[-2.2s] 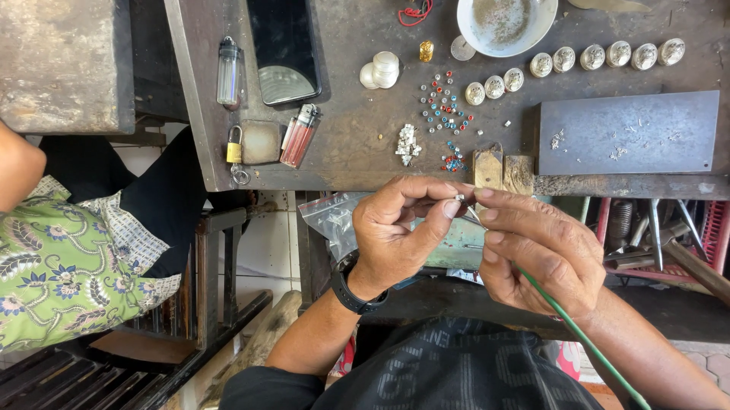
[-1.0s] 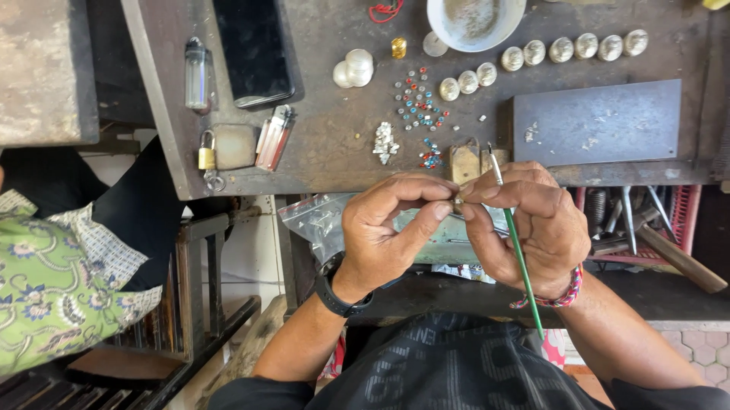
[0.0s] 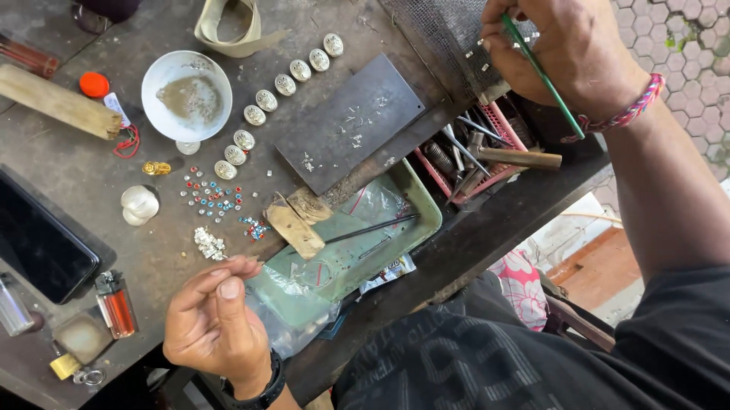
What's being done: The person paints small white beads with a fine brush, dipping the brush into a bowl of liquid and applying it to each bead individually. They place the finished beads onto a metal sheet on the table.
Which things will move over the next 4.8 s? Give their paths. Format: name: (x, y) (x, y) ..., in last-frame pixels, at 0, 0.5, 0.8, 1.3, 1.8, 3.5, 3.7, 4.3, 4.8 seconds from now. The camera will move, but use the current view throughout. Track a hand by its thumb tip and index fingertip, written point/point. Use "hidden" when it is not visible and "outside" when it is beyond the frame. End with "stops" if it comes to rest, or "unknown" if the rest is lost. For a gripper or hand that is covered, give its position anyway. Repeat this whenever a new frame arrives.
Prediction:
green-handled fine brush: (536, 66) (537, 67) (547, 62) (383, 211) (226, 263) (231, 307) (241, 301) (199, 170) (172, 86)
left hand: (230, 281)/(223, 274) (226, 283)/(218, 276) (217, 287)/(212, 281) (108, 342)/(106, 340) (78, 355)/(78, 351) (190, 297)/(179, 295) (188, 298)/(184, 298) (183, 309)/(179, 308) (186, 308)/(180, 308)
right hand: (502, 30)/(497, 27) (499, 32)/(495, 28) (502, 28)/(497, 28) (323, 180)/(318, 167) (181, 244)/(175, 244) (192, 285)/(177, 288) (203, 268)/(180, 268) (167, 74)/(178, 76) (154, 72)/(179, 71)

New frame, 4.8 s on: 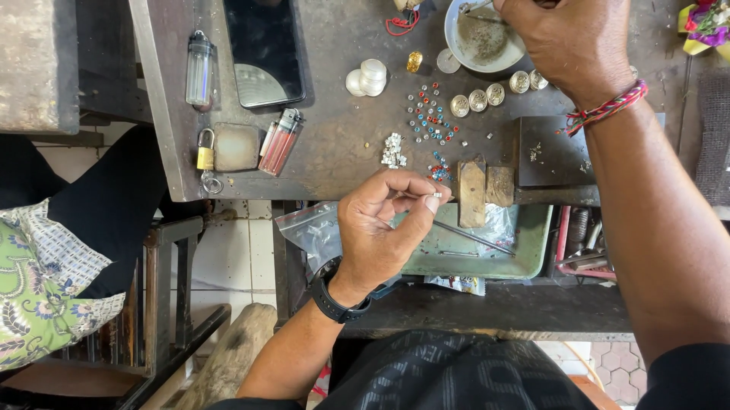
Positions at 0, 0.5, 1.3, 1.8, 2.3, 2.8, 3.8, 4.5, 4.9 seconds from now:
green-handled fine brush: (519, 14) (519, 16) (592, 246) (586, 275) (587, 266) (590, 259) (528, 252) outside outside
small white bead: (438, 195) (437, 195) (443, 198) (452, 201) (454, 203) (457, 203) (471, 212) outside outside
left hand: (433, 199)/(431, 196) (431, 200)/(429, 197) (439, 203)/(434, 200) (447, 208)/(443, 199) (450, 208)/(444, 199) (450, 209)/(447, 201) (464, 217)/(462, 211) (477, 215)/(471, 207) (470, 209)/(461, 200)
right hand: outside/(555, 8) outside/(529, 10) (528, 227)/(527, 218) (504, 240)/(508, 220) (512, 238)/(517, 222) (518, 236)/(508, 228) (481, 214)/(508, 210) outside outside

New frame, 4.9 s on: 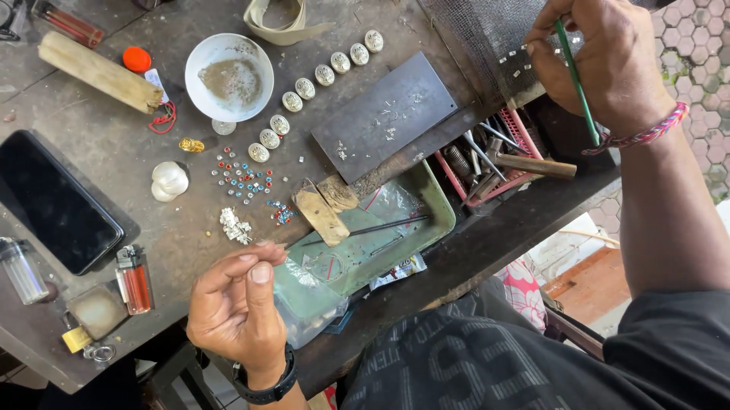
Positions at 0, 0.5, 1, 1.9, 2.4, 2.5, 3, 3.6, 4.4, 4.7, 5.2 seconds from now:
green-handled fine brush: (569, 59) (592, 59) (561, 69) (572, 73) (402, 185) (337, 229) (245, 271) (247, 269) (275, 294) (352, 301) (324, 321)
small white bead: hidden hidden hidden hidden hidden hidden hidden (198, 258) (220, 279) (220, 280) (228, 278)
left hand: (263, 264)/(250, 261) (257, 268)/(247, 265) (236, 274)/(226, 272) (251, 269)/(240, 265) (172, 299)/(170, 293) (156, 305)/(156, 302) (121, 326)/(120, 320) (165, 298)/(153, 295) (229, 282)/(215, 277) (222, 286)/(212, 283) (232, 285)/(218, 280)
right hand: (540, 40)/(544, 27) (546, 34)/(544, 33) (544, 43)/(524, 29) (563, 42)/(536, 29) (352, 162)/(354, 148) (289, 207)/(287, 202) (217, 248)/(205, 254) (209, 249)/(200, 249) (239, 265)/(239, 269) (285, 262)/(287, 264) (271, 301)/(262, 287)

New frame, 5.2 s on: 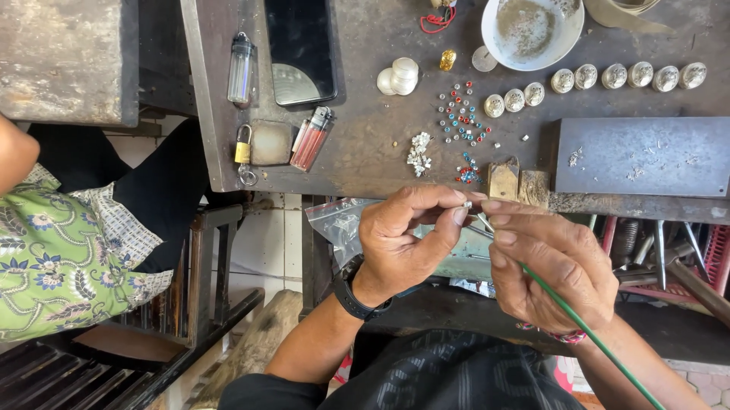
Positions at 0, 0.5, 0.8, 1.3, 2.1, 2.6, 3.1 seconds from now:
green-handled fine brush: (565, 307) (569, 308) (571, 309) (581, 299) (630, 269) outside outside
small white bead: (468, 204) (469, 206) (469, 206) (474, 211) hidden hidden outside
left hand: (462, 211)/(460, 199) (463, 212)/(462, 201) (464, 213)/(462, 202) (467, 215)/(468, 205) (486, 217)/(486, 208) (484, 215)/(476, 199) (469, 205)/(465, 194)
right hand: (502, 252)/(508, 235) (506, 248)/(510, 234) (507, 250)/(511, 235) (526, 239)/(522, 219) (585, 216)/(623, 220) outside outside

